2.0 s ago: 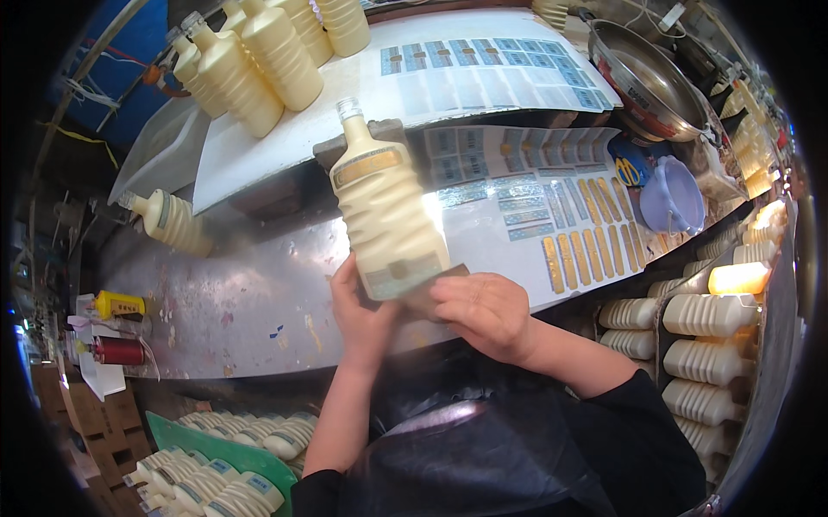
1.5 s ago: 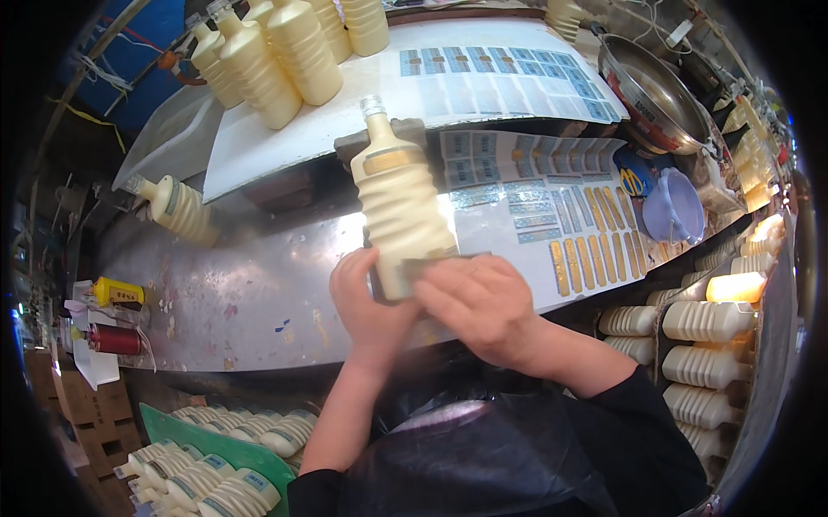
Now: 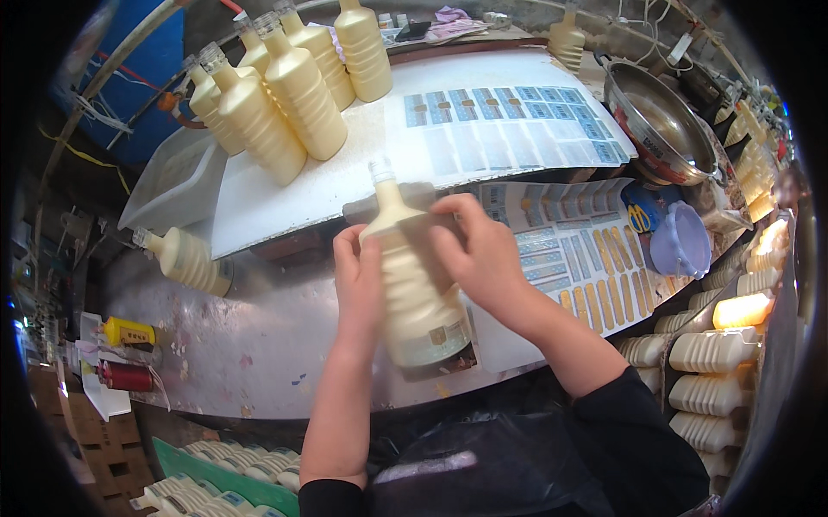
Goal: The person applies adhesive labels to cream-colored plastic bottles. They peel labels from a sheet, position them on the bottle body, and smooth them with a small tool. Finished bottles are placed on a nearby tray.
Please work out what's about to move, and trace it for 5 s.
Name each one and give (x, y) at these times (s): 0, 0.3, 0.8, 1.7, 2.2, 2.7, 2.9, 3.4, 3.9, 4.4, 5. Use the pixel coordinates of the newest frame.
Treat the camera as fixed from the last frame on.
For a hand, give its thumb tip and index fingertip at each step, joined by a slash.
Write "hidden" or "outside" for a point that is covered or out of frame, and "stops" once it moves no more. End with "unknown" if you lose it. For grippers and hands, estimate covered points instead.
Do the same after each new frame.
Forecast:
brown scraper card: (424, 239) (458, 245) (425, 237) (462, 235) (459, 234) (446, 238) (455, 236) (454, 233) (451, 341) (494, 309) (541, 345)
left hand: (368, 234)/(367, 229) (361, 242)/(370, 233) (355, 253)/(364, 244) (373, 240)/(376, 234) (361, 245)/(381, 235) (417, 303)/(375, 245) (416, 301)/(367, 243) (409, 298)/(359, 245) (435, 364)/(404, 314) (420, 351)/(387, 318) (420, 347)/(392, 306)
right hand: (438, 231)/(442, 211) (467, 231)/(469, 217) (405, 287)/(389, 254) (467, 221)/(472, 207) (464, 217)/(469, 204) (456, 221)/(461, 207) (461, 218)/(466, 205) (458, 218)/(464, 201) (456, 339)/(462, 314) (503, 284)/(495, 276) (528, 294)/(518, 290)

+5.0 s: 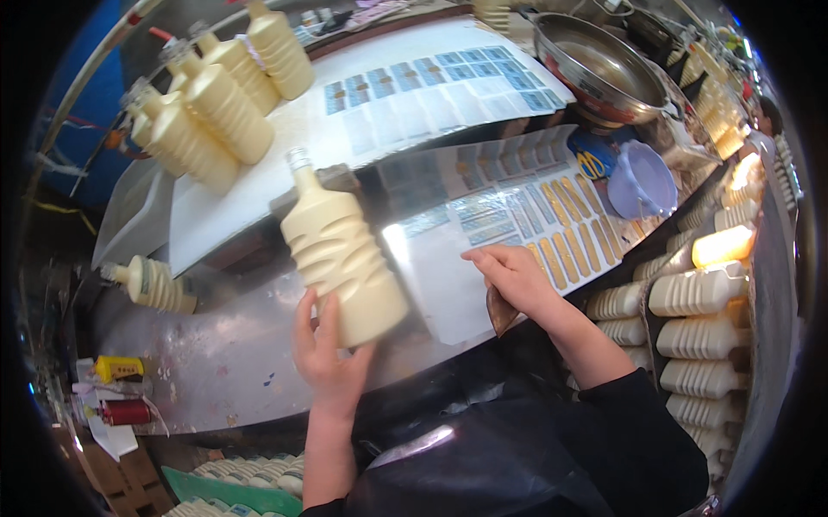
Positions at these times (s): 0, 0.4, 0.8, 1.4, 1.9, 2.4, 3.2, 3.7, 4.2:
brown scraper card: (499, 310) (531, 353) (534, 350) hidden hidden (509, 360) (388, 258) stops
blue strip label: (495, 240) (495, 240) (495, 240) (477, 292) (475, 311) (482, 326) (319, 220) (322, 222) (326, 221)
left hand: (371, 331)/(331, 293) (374, 332)/(331, 296) (377, 327)/(332, 288) (376, 354)/(349, 328) (460, 360)/(463, 330) (468, 368)/(469, 338) (299, 226)/(299, 232) (302, 228)/(299, 225) (308, 235)/(297, 226)
right hand: (474, 259)/(466, 257) (526, 318)/(526, 299) (529, 314)/(528, 292) (481, 324)/(470, 303) (506, 319)/(495, 296) (497, 323)/(497, 339) (352, 209)/(357, 213) (359, 215)/(364, 218) (360, 214)/(366, 215)

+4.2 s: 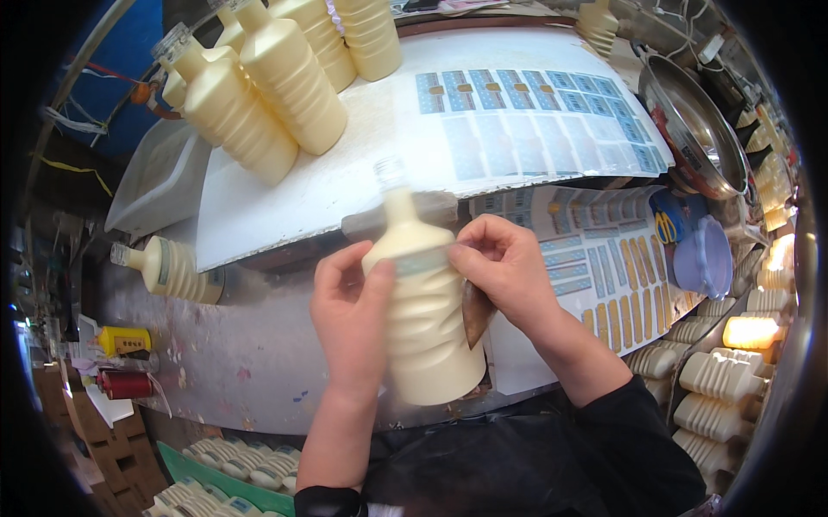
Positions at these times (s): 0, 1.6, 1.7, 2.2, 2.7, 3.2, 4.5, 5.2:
brown scraper card: (476, 313) (484, 327) (484, 328) (488, 311) (492, 299) (494, 299) (496, 300) (486, 311)
left hand: (384, 263)/(368, 246) (405, 309)/(351, 257) (403, 308)/(353, 256) (420, 306)/(363, 256) (440, 302)/(370, 260) (408, 291)/(355, 252) (368, 264)/(369, 246) (359, 265)/(365, 248)
right hand: (451, 249)/(456, 251) (460, 260)/(440, 242) (460, 262)/(441, 241) (466, 238)/(448, 238) (453, 237)/(443, 238) (460, 230)/(444, 239) (454, 237)/(441, 235) (445, 241)/(437, 236)

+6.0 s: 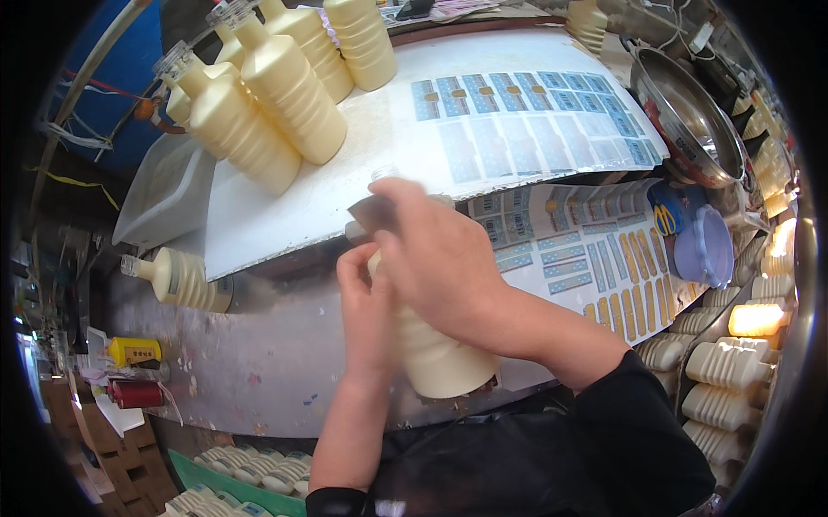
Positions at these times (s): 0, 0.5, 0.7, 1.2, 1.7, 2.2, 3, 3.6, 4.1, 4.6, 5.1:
cream ribbed bottle: (430, 330) (429, 307) (432, 306) (437, 313) (440, 308) (436, 305) (432, 304) (427, 306) (428, 300) stops
brown scraper card: (374, 215) (459, 198) (448, 217) (398, 203) (446, 208) (437, 195) (477, 180) (516, 279) (540, 361) (516, 378) (496, 391)
blue strip label: (413, 266) (413, 266) (414, 266) (406, 267) (425, 258) (413, 259) (415, 258) (403, 263) (410, 248) stops
blue rectangular label: (639, 153) (639, 153) (639, 153) (639, 153) (639, 153) (639, 153) (639, 153) (627, 149) (504, 315) (453, 371) (448, 368)
left hand: (369, 260)/(376, 248) (390, 281)/(380, 256) (434, 303)/(391, 261) (459, 295)/(391, 255) (410, 265)/(384, 252) (364, 270)/(379, 257) (432, 329)/(374, 272) (422, 336)/(361, 283) (422, 367)/(388, 332) (438, 354)/(394, 325) (433, 363)/(390, 327)
right hand: (397, 229)/(398, 183) (463, 199)/(468, 159) (455, 209)/(459, 171) (410, 220)/(408, 181) (458, 208)/(460, 167) (443, 207)/(447, 163) (499, 185)/(488, 150) (621, 182)/(619, 166) (521, 325)/(509, 317) (483, 390)/(472, 381) (465, 354)/(488, 311)

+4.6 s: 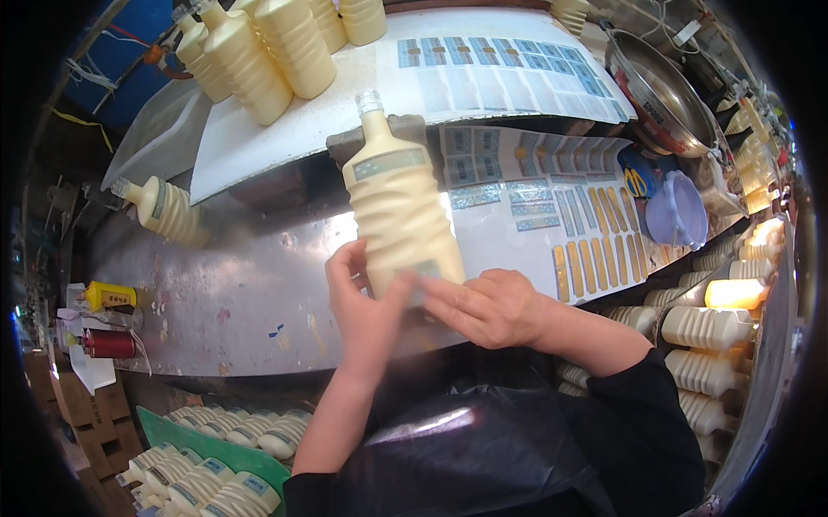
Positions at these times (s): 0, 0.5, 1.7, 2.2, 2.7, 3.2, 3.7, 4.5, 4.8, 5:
brown scraper card: (485, 302) (464, 321) (467, 322) (470, 322) (470, 323) (434, 262) (434, 277) (447, 276) (451, 276) (467, 264)
left hand: (405, 273)/(364, 246) (400, 285)/(360, 246) (401, 286)/(355, 246) (403, 286)/(356, 247) (404, 288)/(356, 247) (414, 292)/(354, 245) (395, 270)/(348, 240) (346, 260)/(361, 241) (383, 261)/(355, 227) (382, 257)/(353, 222)
right hand: (450, 312)/(438, 298) (433, 276)/(457, 238) (430, 277)/(454, 234) (430, 276)/(452, 235) (431, 275)/(451, 234) (444, 252)/(440, 229) (436, 282)/(445, 248) (391, 348)/(384, 336) (445, 278)/(451, 254) (472, 256)/(477, 235)

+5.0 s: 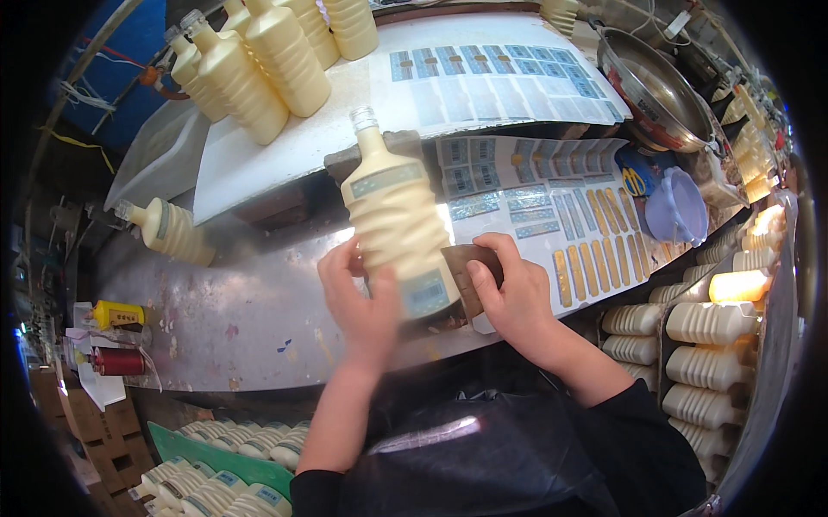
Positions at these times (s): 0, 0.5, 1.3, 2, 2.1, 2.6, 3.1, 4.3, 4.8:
cream ribbed bottle: (399, 226) (404, 226) (243, 283) (156, 258) stops
brown scraper card: (468, 274) (445, 279) (504, 232) (516, 232) (516, 230) (493, 240) (495, 284) (565, 340) (560, 341)
cream ribbed bottle: (242, 88) (242, 88) (242, 88) (242, 88) (242, 88) (240, 87) (296, 190) (385, 237) (386, 229)
blue strip label: (386, 178) (396, 176) (193, 302) (140, 255) (138, 250) (131, 249) hidden hidden hidden
blue rectangular label: (423, 293) (381, 299) (294, 310) hidden hidden hidden hidden hidden hidden
gold strip label: (561, 278) (561, 278) (561, 278) (561, 278) (561, 278) (561, 278) (561, 278) (565, 274) (548, 288)
left hand: (385, 271)/(355, 237) (366, 133)/(354, 113) (133, 268)/(140, 275) (116, 235)/(113, 242) (111, 225)/(105, 228) (221, 35)/(205, 40) (220, 83)/(243, 56) (384, 253)/(338, 219) (382, 260)/(341, 227)
right hand: (473, 267)/(477, 245) (437, 326)/(420, 312) (508, 215)/(504, 197) (517, 215)/(513, 201) (517, 214)/(513, 201) (495, 227)/(492, 210) (473, 242)/(460, 237) (567, 308)/(566, 294) (539, 329)/(537, 306)

